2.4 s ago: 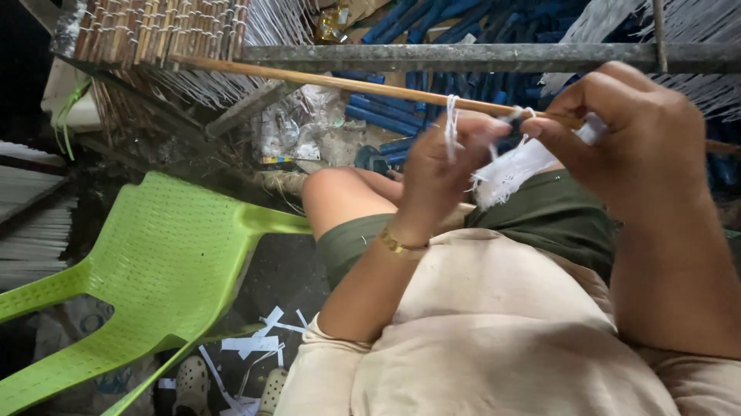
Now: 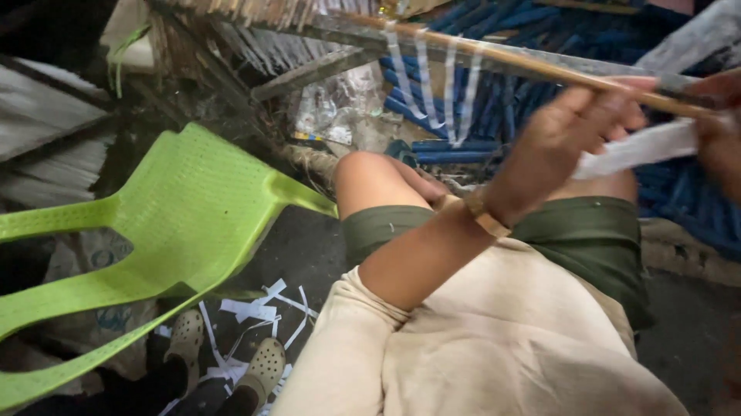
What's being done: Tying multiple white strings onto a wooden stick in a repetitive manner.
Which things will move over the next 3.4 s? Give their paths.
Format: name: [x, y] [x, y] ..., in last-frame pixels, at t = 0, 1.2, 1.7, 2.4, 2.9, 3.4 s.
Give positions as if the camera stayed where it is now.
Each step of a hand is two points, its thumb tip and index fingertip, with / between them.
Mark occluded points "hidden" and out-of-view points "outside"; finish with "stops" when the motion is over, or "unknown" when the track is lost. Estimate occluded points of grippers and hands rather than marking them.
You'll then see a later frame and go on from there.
wooden stick with white strings: [521, 62] [438, 37] [438, 36] [445, 28] [424, 32] [419, 25]
bundle of white strings: [643, 147] [608, 154] [609, 150] [609, 142] stops
left hand: [618, 101]/[650, 85] [584, 123]/[592, 119] [577, 111]/[590, 84] [563, 93]/[579, 107] [542, 102]/[543, 88] [526, 89]/[547, 80]
right hand: [698, 111]/[696, 95] [651, 116]/[672, 118] [641, 110]/[658, 124] [654, 102]/[672, 110] [684, 100]/[659, 82] [683, 98]/[659, 84]

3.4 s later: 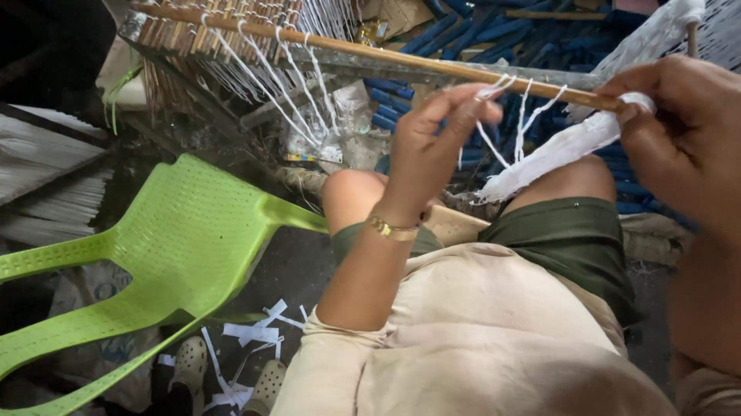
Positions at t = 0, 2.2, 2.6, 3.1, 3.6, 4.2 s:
wooden stick with white strings: [376, 54] [515, 26] [361, 86] [327, 75] [364, 69] [369, 67]
bundle of white strings: [562, 147] [626, 122] [564, 145] [549, 169] [555, 161] [565, 160]
left hand: [474, 105]/[493, 95] [555, 120]/[584, 87] [540, 120]/[556, 107] [480, 129]/[494, 130] [517, 145]/[532, 144] [556, 169]/[543, 144]
right hand: [618, 103]/[598, 91] [665, 94]/[658, 80] [642, 96]/[608, 91] [601, 126]/[592, 121] [606, 134]/[588, 118] [589, 134]/[594, 130]

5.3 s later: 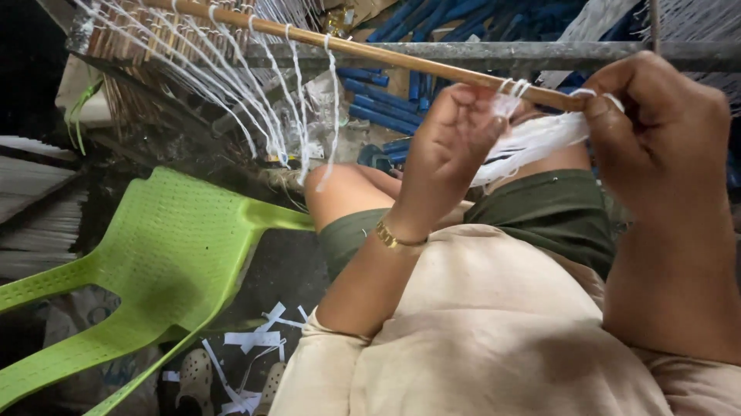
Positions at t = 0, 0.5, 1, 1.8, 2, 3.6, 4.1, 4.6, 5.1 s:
wooden stick with white strings: [347, 46] [333, 54] [289, 63] [286, 52] [306, 44] hidden hidden [394, 26] [319, 48]
bundle of white strings: [542, 138] [528, 146] [537, 140] [524, 129] [519, 133] hidden hidden [551, 121] [523, 125]
left hand: [499, 125]/[492, 103] [445, 101]/[460, 105] [526, 132]/[517, 122] [438, 102]/[453, 99] [404, 88]/[423, 93] [363, 96]/[391, 129] [437, 128]/[433, 110] [474, 91]/[470, 43] [493, 103]/[515, 100]
right hand: [599, 102]/[594, 106] [544, 100]/[594, 110] [530, 114]/[580, 102] [559, 90]/[550, 61] [559, 88]/[536, 56] unknown

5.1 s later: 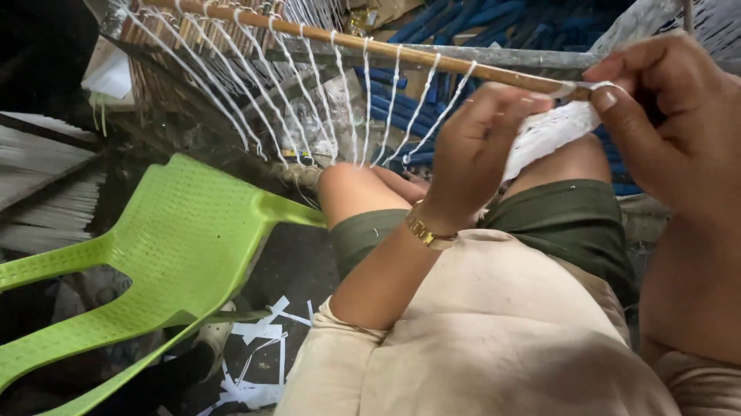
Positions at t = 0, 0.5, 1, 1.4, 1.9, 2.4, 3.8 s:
wooden stick with white strings: [353, 42] [329, 51] [358, 31] [364, 27] [356, 34] [326, 40] [304, 29]
bundle of white strings: [553, 128] [550, 133] [566, 125] [575, 115] [565, 115] [551, 126] [547, 213]
left hand: [526, 105]/[546, 104] [517, 111]/[522, 120] [545, 126]/[544, 107] [563, 132]/[558, 109] [550, 125]/[542, 103] [516, 107]/[526, 85] [500, 81]/[509, 53]
right hand: [601, 85]/[598, 73] [592, 91]/[585, 80] [605, 83]/[594, 72] [605, 81]/[594, 68] [603, 76]/[585, 62] [599, 82]/[573, 78] [518, 75]/[504, 50]

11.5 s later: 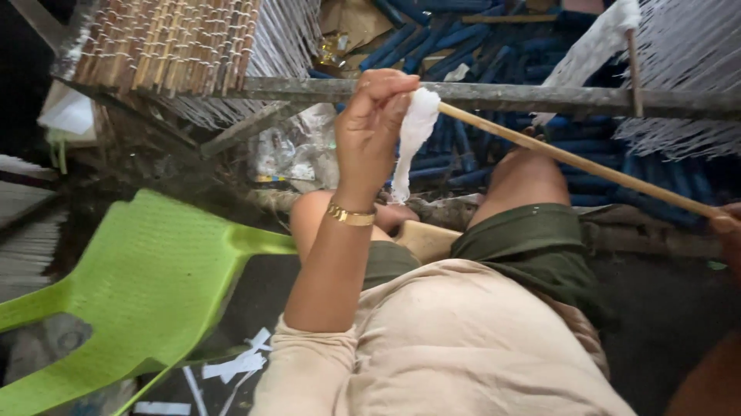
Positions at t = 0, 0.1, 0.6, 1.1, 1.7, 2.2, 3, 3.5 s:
bundle of white strings: [412, 136] [414, 133] [409, 138] [411, 134] [409, 135] [406, 130] [433, 140] [440, 141]
pale wooden stick: [573, 159] [573, 160] [563, 161] [554, 158] [559, 157] [559, 155] [525, 139] [501, 131]
left hand: [404, 98]/[414, 86] [402, 96]/[412, 85] [398, 97]/[406, 89] [399, 100]/[406, 89] [398, 97]/[407, 84] [398, 93]/[406, 82] [436, 102]/[434, 81] [425, 100]/[433, 86]
right hand: [705, 215]/[707, 215] [713, 214]/[713, 213] [710, 216]/[710, 215] [708, 216]/[713, 213] [709, 214]/[713, 213] [705, 215]/[711, 209] [684, 204]/[685, 206] [645, 194]/[661, 193]

